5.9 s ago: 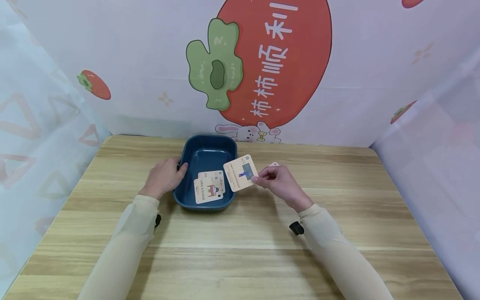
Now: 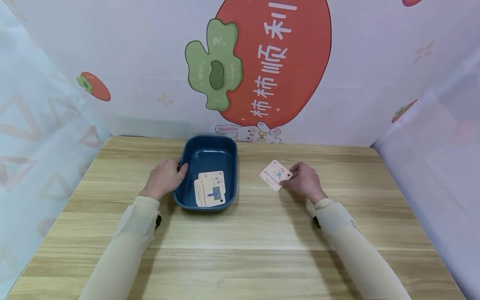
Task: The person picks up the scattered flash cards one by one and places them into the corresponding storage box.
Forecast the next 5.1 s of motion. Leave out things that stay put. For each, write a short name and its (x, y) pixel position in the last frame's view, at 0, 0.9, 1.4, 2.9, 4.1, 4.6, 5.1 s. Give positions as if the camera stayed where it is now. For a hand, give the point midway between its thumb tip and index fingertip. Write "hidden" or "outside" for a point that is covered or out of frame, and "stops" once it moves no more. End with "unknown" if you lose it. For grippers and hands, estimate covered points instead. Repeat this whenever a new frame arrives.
pink flash card with football player picture: (275, 175) (276, 173) (271, 170) (251, 167) (237, 180) (232, 182) (227, 183)
right hand: (287, 179) (289, 177) (287, 173) (266, 171) (253, 182) (248, 187) (242, 187)

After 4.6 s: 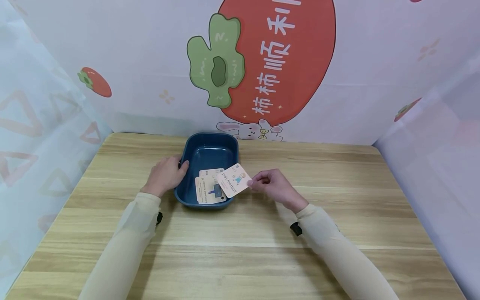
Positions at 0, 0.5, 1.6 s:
pink flash card with football player picture: (234, 180) (229, 181) (222, 186)
right hand: (250, 185) (244, 185) (235, 186)

